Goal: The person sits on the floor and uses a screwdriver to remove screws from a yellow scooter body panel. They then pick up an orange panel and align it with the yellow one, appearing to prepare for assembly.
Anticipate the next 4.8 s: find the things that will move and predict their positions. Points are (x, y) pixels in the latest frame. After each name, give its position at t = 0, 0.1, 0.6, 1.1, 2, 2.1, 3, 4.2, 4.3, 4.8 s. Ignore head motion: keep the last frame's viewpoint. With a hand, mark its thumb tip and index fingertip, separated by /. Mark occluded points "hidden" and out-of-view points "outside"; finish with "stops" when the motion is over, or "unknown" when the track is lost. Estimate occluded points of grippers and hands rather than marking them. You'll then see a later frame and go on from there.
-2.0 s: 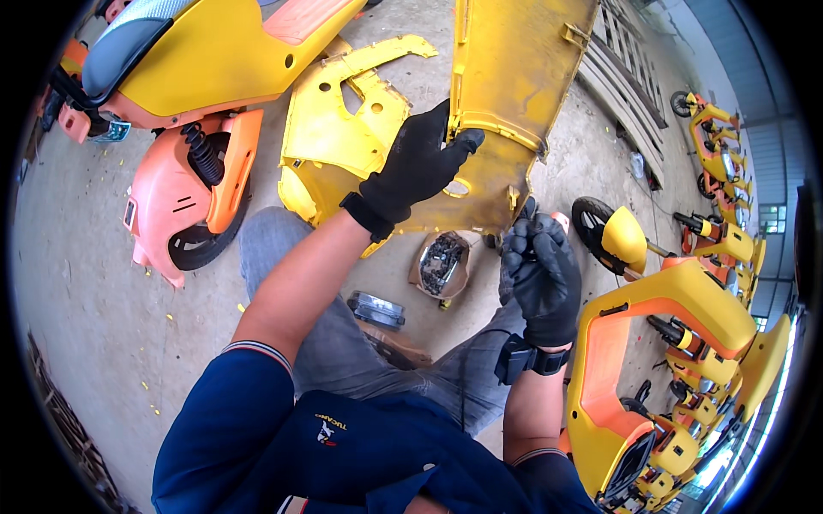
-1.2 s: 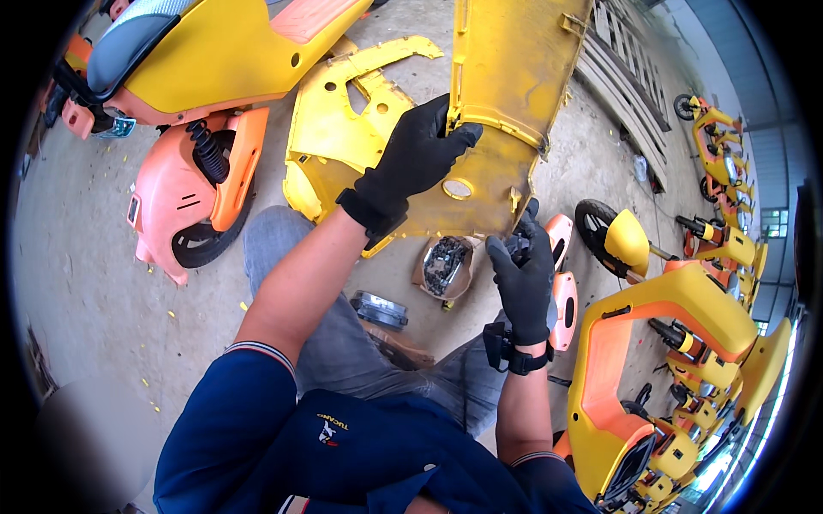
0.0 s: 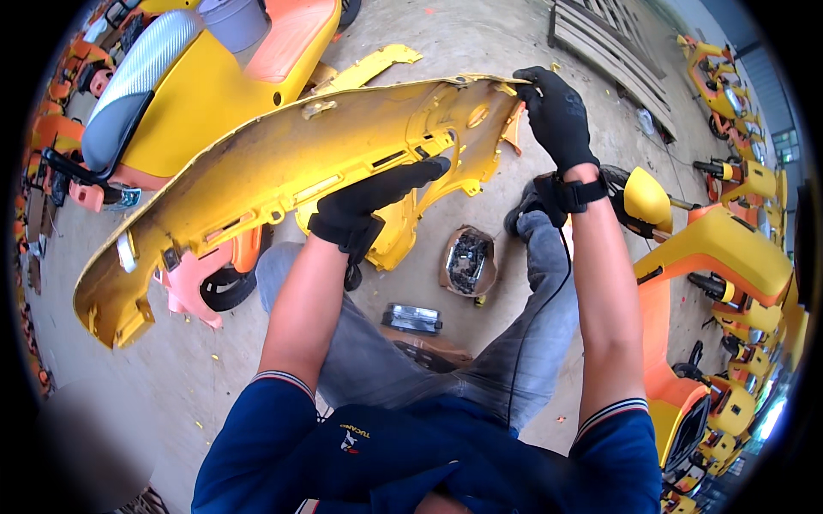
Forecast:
large curved yellow scooter body panel: (315, 161) (310, 154) (292, 153) (250, 138) (431, 57) (453, 42) (358, 121) (368, 158) (371, 156) (371, 148)
left hand: (438, 171)/(434, 141) (436, 173)/(430, 143) (427, 159)/(426, 149) (410, 141)/(410, 131) (387, 130)/(352, 83) (389, 131)/(347, 77) (336, 92)/(331, 97) (314, 109)/(316, 92) (313, 112)/(324, 90) (313, 114)/(322, 88)
right hand: (524, 88)/(521, 79) (516, 88)/(513, 80) (478, 108)/(481, 93) (417, 164)/(426, 134) (398, 122)/(393, 122) (395, 125)/(392, 130) (406, 124)/(394, 118) (461, 278)/(462, 277) (460, 278)/(461, 277) (455, 270)/(461, 256)

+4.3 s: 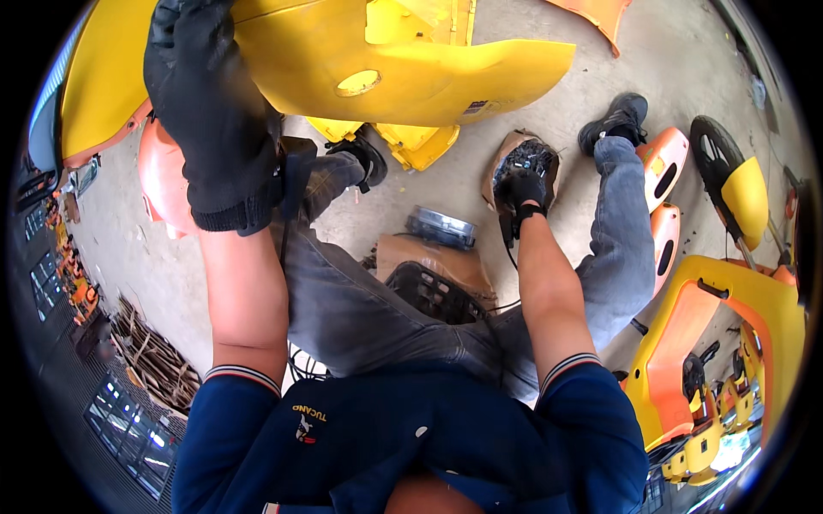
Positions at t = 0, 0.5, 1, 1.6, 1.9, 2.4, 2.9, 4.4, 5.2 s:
large curved yellow scooter body panel: (337, 54) (332, 40) outside outside (211, 10) (284, 66) (332, 46) (334, 46) (337, 40)
left hand: (206, 19)/outside (198, 25)/outside outside/(206, 23) (144, 20)/outside (105, 57)/(134, 11) (162, 39)/outside (180, 3)/outside (196, 1)/outside outside
right hand: (511, 181)/(513, 180) (507, 172)/(517, 156) (503, 179)/(511, 163) (534, 160)/(536, 160) (553, 165)/(562, 158) (648, 257)/(646, 253) (569, 238)/(564, 219) (430, 93)/(437, 77) (436, 102)/(438, 86)

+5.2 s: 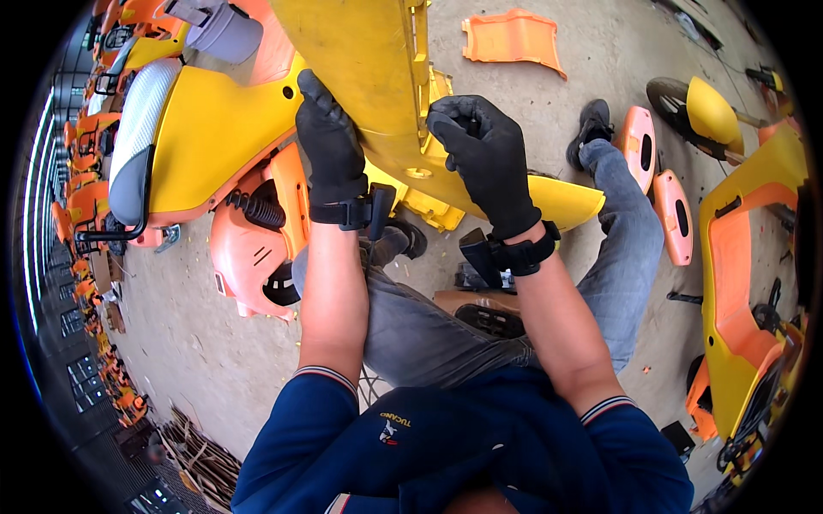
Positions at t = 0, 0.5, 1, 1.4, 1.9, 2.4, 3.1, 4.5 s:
black screwdriver: hidden hidden hidden hidden hidden (516, 172) (527, 180) (478, 130)
left hand: (318, 85)/(332, 65) (318, 87)/(328, 67) (326, 88)/(336, 68) (326, 88)/(336, 69) (332, 86)/(341, 68) (337, 86)/(351, 68) (330, 78)/(357, 59) (327, 80)/(356, 59)
right hand: (439, 123)/(438, 118) (441, 123)/(440, 116) (441, 125)/(442, 123) (442, 122)/(446, 120) (447, 122)/(445, 135) (504, 133)/(499, 124) (519, 151)/(516, 139) (482, 137)/(482, 119)

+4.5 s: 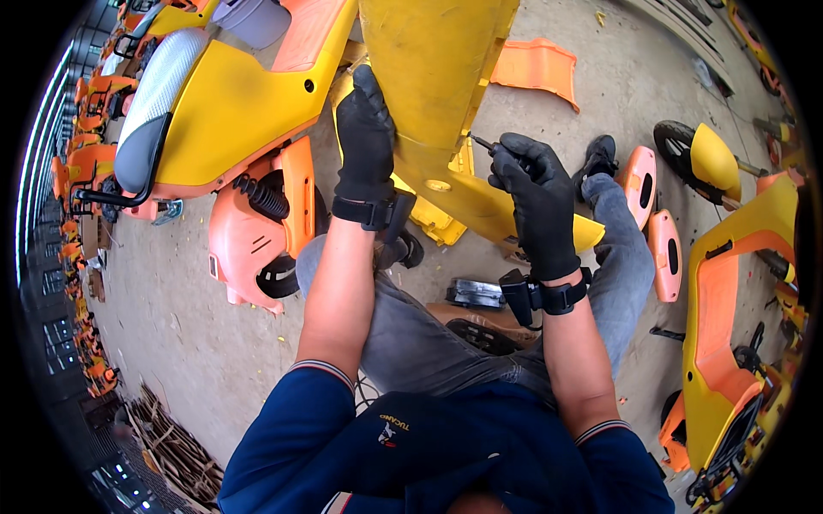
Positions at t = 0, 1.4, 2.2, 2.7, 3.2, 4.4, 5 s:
left hand: (368, 79)/(396, 65) (371, 86)/(379, 70) (364, 85)/(378, 72) (369, 82)/(378, 67) (374, 85)/(385, 68) stops
right hand: (505, 158)/(506, 142) (493, 158)/(500, 146) (495, 163)/(495, 161) (500, 164)/(497, 157) (506, 157)/(496, 159) (501, 155)/(509, 145) (499, 160)/(506, 151)

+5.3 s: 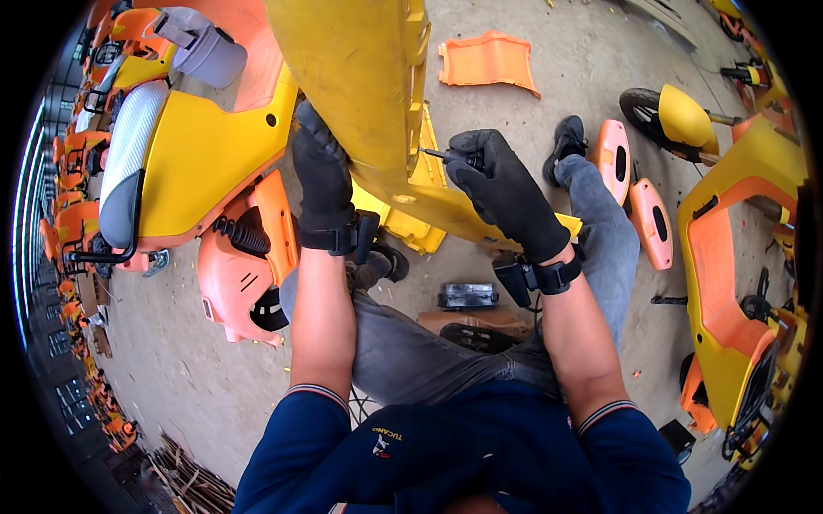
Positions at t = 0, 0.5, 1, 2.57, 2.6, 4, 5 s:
large curved yellow scooter body panel: (373, 131) (373, 132) (374, 132) (377, 133) (377, 132) (396, 183) (419, 170)
left hand: (322, 119)/(330, 100) (326, 119)/(332, 99) (324, 118)/(328, 96) (326, 117)/(332, 96) (325, 117)/(332, 95) (257, 126)/(284, 104) (331, 116)/(327, 103)
right hand: (454, 161)/(455, 159) (457, 157)/(453, 158) (467, 155)/(461, 147) (485, 144)/(475, 153) (485, 142)/(475, 151) (558, 184)/(559, 172) (565, 182)/(563, 188)

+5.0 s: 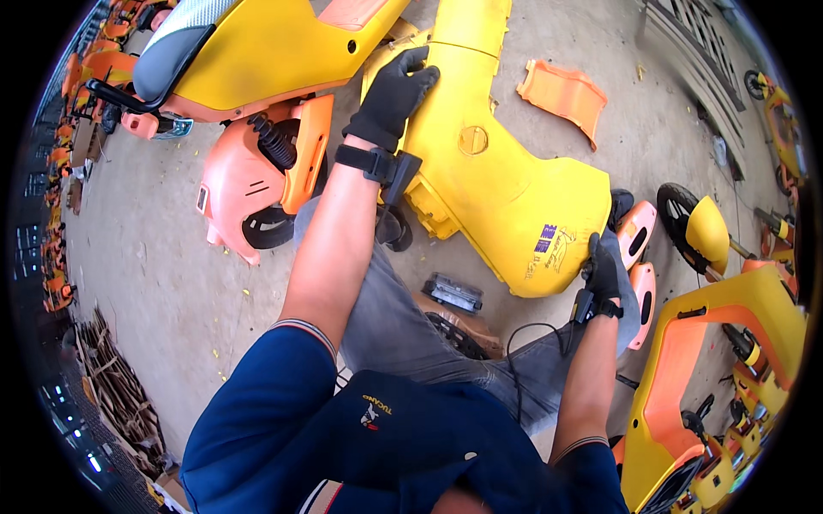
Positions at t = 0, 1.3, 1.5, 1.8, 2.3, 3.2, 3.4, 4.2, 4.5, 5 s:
large curved yellow scooter body panel: (482, 161) (479, 159) (480, 170) (500, 196) (514, 178) (520, 128) (502, 135) (394, 94) (353, 117) (366, 104)
orange plastic panel: (563, 98) (563, 98) (563, 98) (563, 98) (563, 98) (563, 98) (563, 98) (551, 172) (545, 173) (537, 175)
left hand: (437, 71)/(435, 58) (435, 95)/(394, 75) (432, 88)/(398, 76) (441, 98)/(431, 96) (499, 152)/(476, 128) (519, 151)/(521, 139) (503, 146)/(506, 131) (301, 116)/(270, 77) (262, 151)/(246, 123) (274, 145)/(269, 124)
right hand: (593, 234)/(588, 239) (565, 260)/(563, 255) (568, 278)/(565, 269) (578, 305)/(576, 281) (586, 230)/(580, 214) (545, 206)/(529, 206) (518, 232)/(503, 238) (556, 228)/(555, 225) (552, 227)/(553, 224) (550, 208)/(552, 214)

